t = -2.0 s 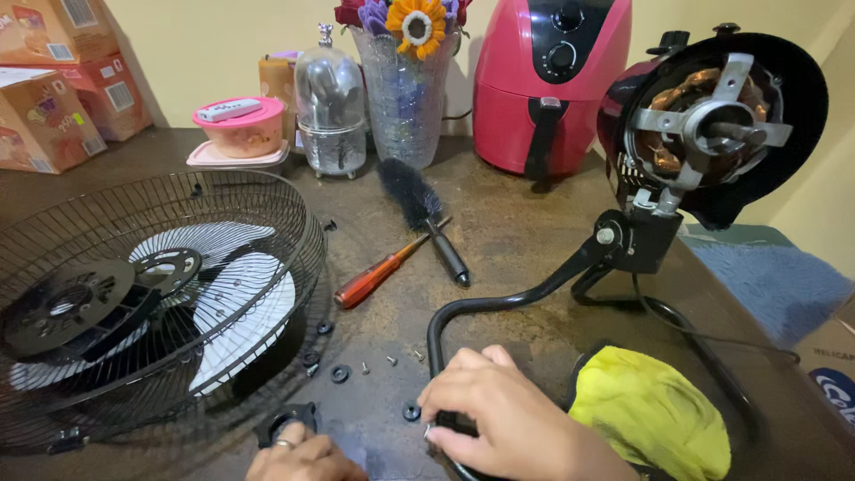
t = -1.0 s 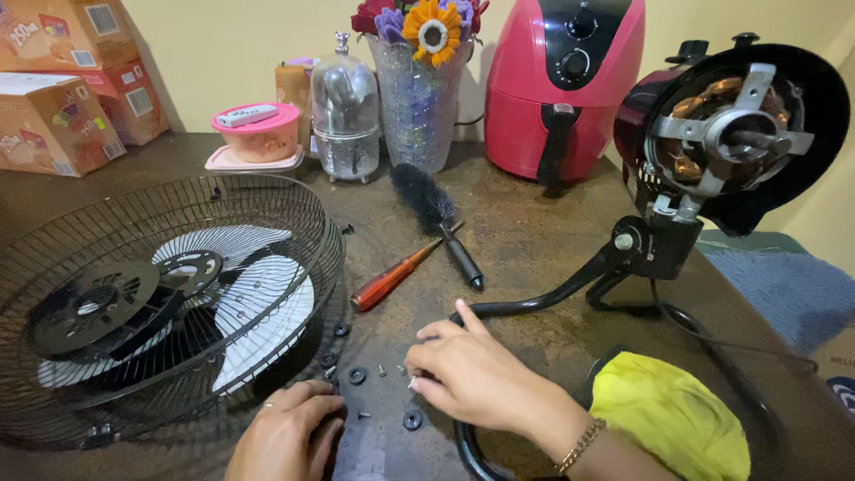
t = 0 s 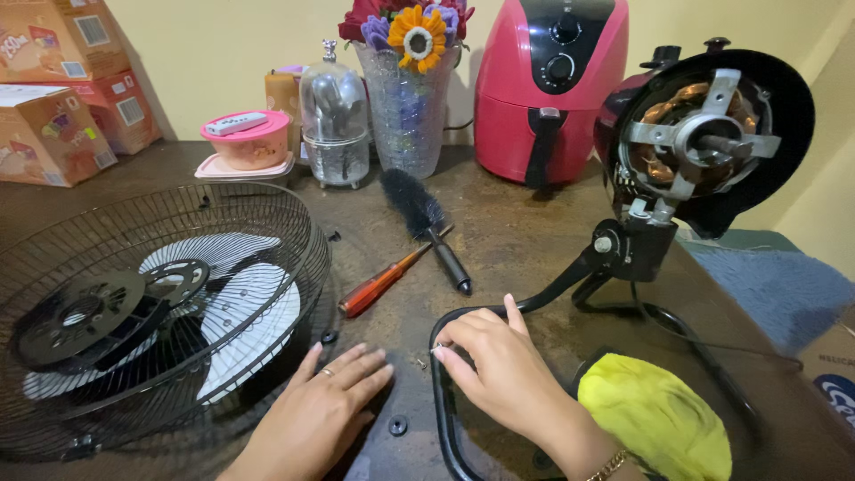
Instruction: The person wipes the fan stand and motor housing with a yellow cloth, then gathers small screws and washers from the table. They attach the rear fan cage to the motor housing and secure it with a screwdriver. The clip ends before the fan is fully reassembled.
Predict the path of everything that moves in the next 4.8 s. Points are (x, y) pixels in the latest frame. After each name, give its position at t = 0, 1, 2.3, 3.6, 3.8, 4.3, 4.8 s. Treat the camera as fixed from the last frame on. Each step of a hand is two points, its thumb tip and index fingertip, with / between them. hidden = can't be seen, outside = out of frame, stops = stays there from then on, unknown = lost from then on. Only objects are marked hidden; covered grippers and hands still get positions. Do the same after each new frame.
black plastic ring nut: (324, 429) (284, 412) stops
small metal screw: hidden (366, 457) (339, 428) (347, 433) (345, 433) (601, 357) (790, 391)
small metal screw: hidden hidden (474, 332) (356, 368) (375, 364) stops
bunch of short silver screws: (440, 372) (496, 392) stops
left hand: (361, 410)/(389, 366) (366, 455)/(372, 449) (334, 431)/(335, 431) (340, 446)/(340, 439) (342, 444)/(342, 437) (579, 360)/(580, 366) (730, 383)/(717, 392)
right hand: (442, 356)/(444, 348) (368, 472)/(369, 452) (492, 331)/(479, 350) (367, 369)/(371, 359) (357, 359)/(350, 340) (630, 362)/(605, 337) (849, 411)/(816, 384)

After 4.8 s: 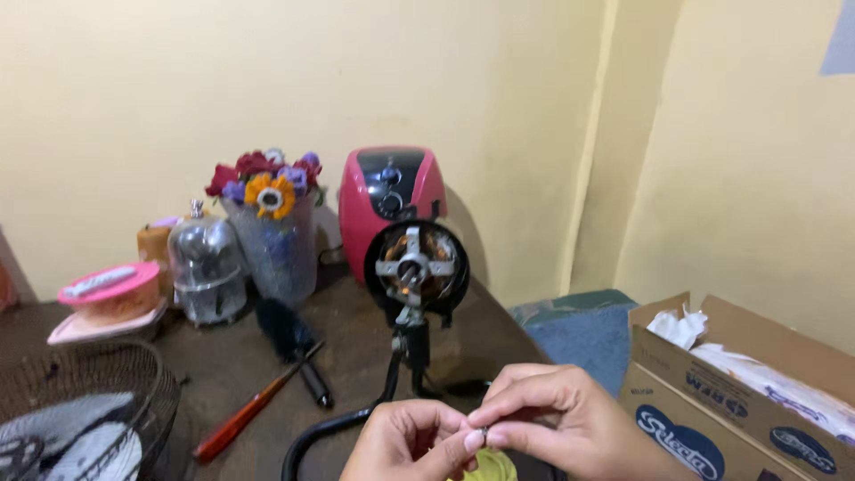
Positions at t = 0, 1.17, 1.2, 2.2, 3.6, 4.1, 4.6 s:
yellow cloth: (492, 468) (492, 468) (492, 468) (492, 468) (492, 468) outside (479, 355)
black round motor cover with handle: outside outside outside outside (48, 373) (322, 326) (430, 353)
small metal screw: (484, 434) (484, 394) (478, 402) hidden (406, 474) (406, 474) hidden
left hand: (471, 435)/(472, 443) (456, 245)/(445, 225) (455, 243)/(444, 224) (221, 460)/(227, 434) (72, 398)/(45, 405) (265, 320)/(325, 311) (411, 357)/(459, 344)
right hand: (499, 441)/(481, 428) (493, 407)/(496, 397) (488, 413)/(491, 403) (420, 480)/(425, 465) (450, 441)/(451, 419) (461, 476)/(463, 455) (473, 367)/(483, 346)

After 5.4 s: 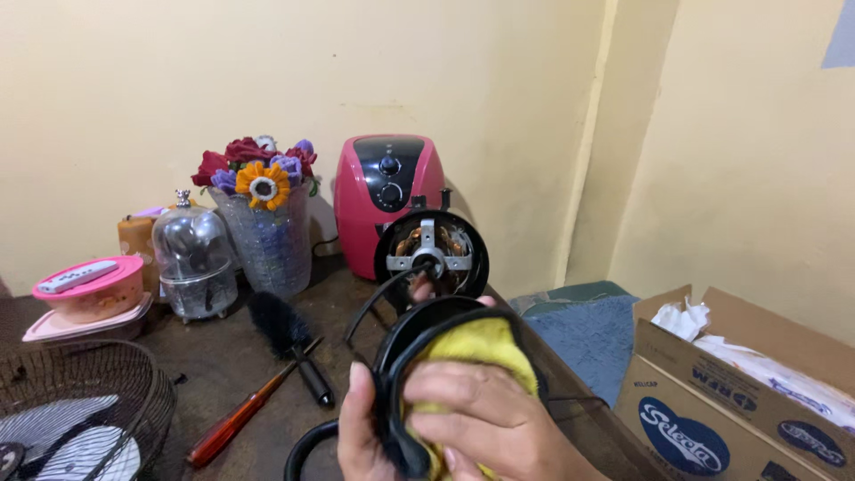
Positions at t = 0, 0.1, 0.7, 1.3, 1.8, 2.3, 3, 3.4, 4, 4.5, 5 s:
yellow cloth: (470, 354) (480, 336) (453, 419) (483, 445) (559, 377) (572, 377) (539, 392) (526, 402) (523, 406) (525, 405) (513, 414)
black round motor cover with handle: (417, 350) (414, 356) (399, 370) (438, 379) (446, 380) (470, 406) (441, 393) (460, 387) (457, 397) (463, 389) (422, 386)
left hand: (351, 368)/(437, 327) (369, 369)/(421, 323) (325, 384)/(402, 323) (367, 367)/(438, 324) (393, 370)/(443, 344) (408, 372)/(458, 336) (389, 364)/(438, 355) (435, 391)/(448, 342) (413, 386)/(430, 333) (442, 410)/(454, 353) (379, 366)/(402, 315)
right hand: (428, 436)/(412, 419) (445, 429)/(426, 374) (421, 477)/(413, 451) (436, 474)/(436, 442) (476, 443)/(465, 412) (550, 344)/(550, 320) (507, 361)/(507, 340) (490, 357)/(498, 338) (512, 370)/(509, 325) (500, 357)/(519, 308) (482, 359)/(504, 347)

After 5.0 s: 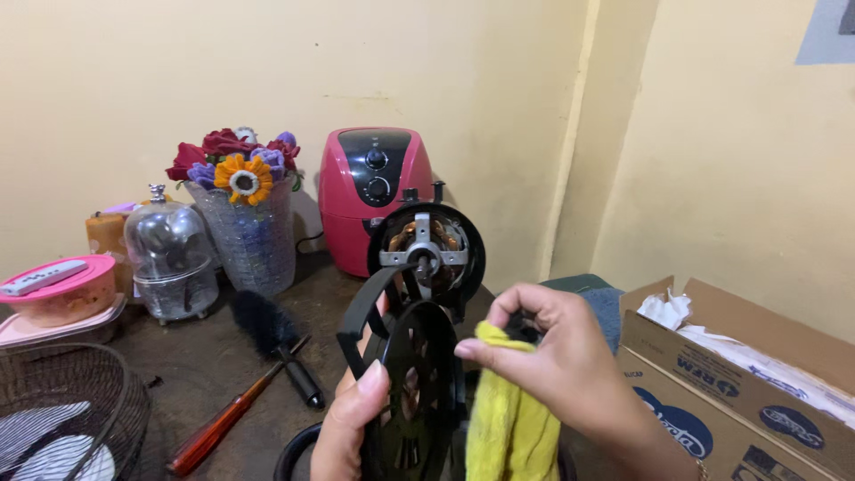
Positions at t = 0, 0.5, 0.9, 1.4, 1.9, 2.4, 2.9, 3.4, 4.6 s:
yellow cloth: (510, 414) (468, 417) (463, 424) (454, 444) (451, 444) (436, 424) (442, 431) (421, 438) (428, 430)
black round motor cover with handle: (414, 387) (403, 379) (401, 373) (398, 372) (391, 368) (376, 371) (381, 364) (349, 384) (348, 384)
left hand: (368, 366)/(391, 312) (394, 361)/(417, 307) (393, 374)/(421, 308) (382, 369)/(399, 306) (387, 369)/(409, 308) (364, 383)/(378, 333) (365, 395)/(391, 321) (295, 397)/(350, 331) (266, 381)/(320, 349)
right hand: (474, 356)/(496, 343) (448, 331)/(446, 307) (436, 325)/(434, 299) (424, 329)/(423, 302) (422, 319)/(424, 304) (432, 376)/(421, 333) (428, 335)/(418, 313) (432, 418)/(424, 398) (434, 420)/(429, 404)

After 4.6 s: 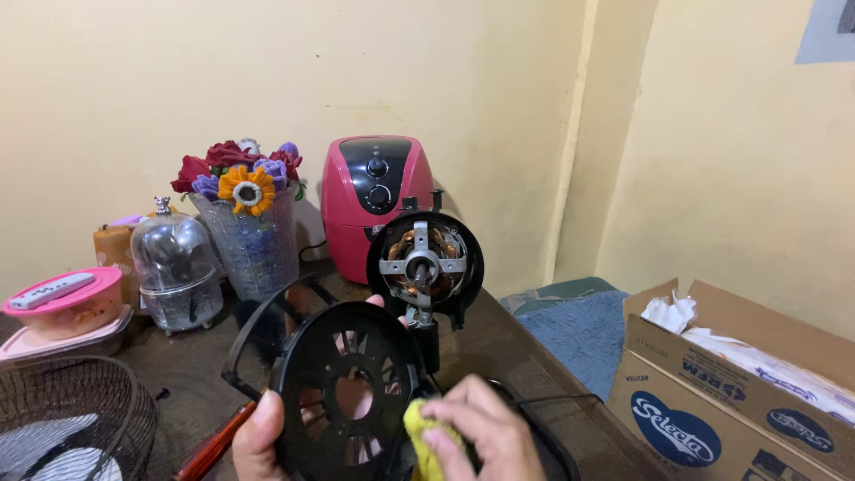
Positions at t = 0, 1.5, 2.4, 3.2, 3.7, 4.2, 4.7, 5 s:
yellow cloth: (427, 438) (518, 433) (401, 403) (506, 322) (469, 414) (491, 472) (553, 393) (488, 416)
black round motor cover with handle: (347, 391) (374, 359) (369, 368) (405, 385) (369, 384) (392, 376) (391, 365) (408, 385)
left hand: (266, 389)/(319, 357) (312, 371)/(388, 326) (340, 406)/(389, 344) (366, 351)/(367, 337) (288, 366)/(305, 355) (449, 425)/(358, 318) (379, 393)/(375, 358) (394, 405)/(390, 371)
right hand: (434, 428)/(428, 412) (339, 420)/(328, 396) (391, 367)/(390, 320) (535, 273)/(508, 247) (457, 382)/(441, 352) (477, 452)/(478, 427) (560, 356)/(553, 323) (480, 390)/(463, 351)

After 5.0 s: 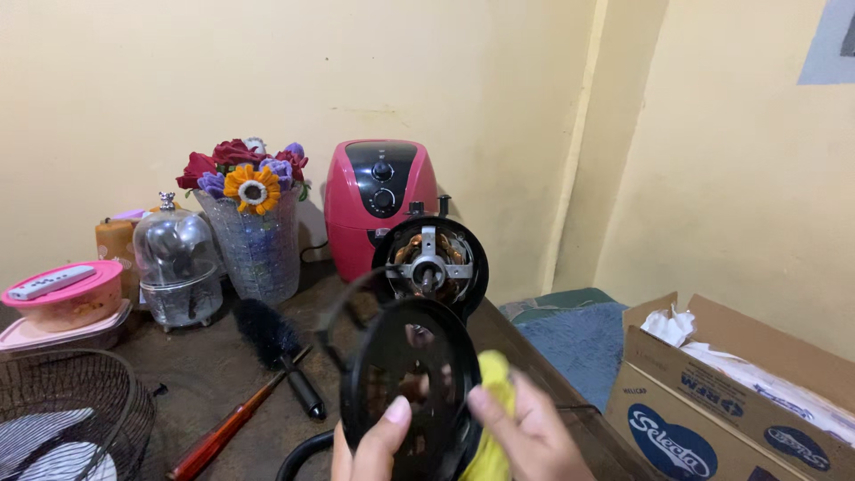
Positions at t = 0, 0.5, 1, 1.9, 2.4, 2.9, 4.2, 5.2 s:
yellow cloth: (492, 421) (469, 423) (495, 421) (398, 459) (398, 455) (507, 434) hidden hidden
black round motor cover with handle: (412, 387) (403, 404) (401, 394) (357, 391) (355, 393) (315, 385) (444, 407) (432, 352)
left hand: (398, 408)/(392, 373) (375, 371)/(386, 317) (369, 433)/(412, 360) (287, 403)/(367, 331) (285, 398)/(369, 328) (204, 382)/(335, 312) (394, 383)/(388, 329) (367, 362)/(353, 325)
right hand: (484, 394)/(467, 355) (453, 430)/(427, 418) (506, 405)/(513, 373) outside outside (577, 404)/(554, 386) (502, 402)/(491, 359) (461, 436)/(517, 289)

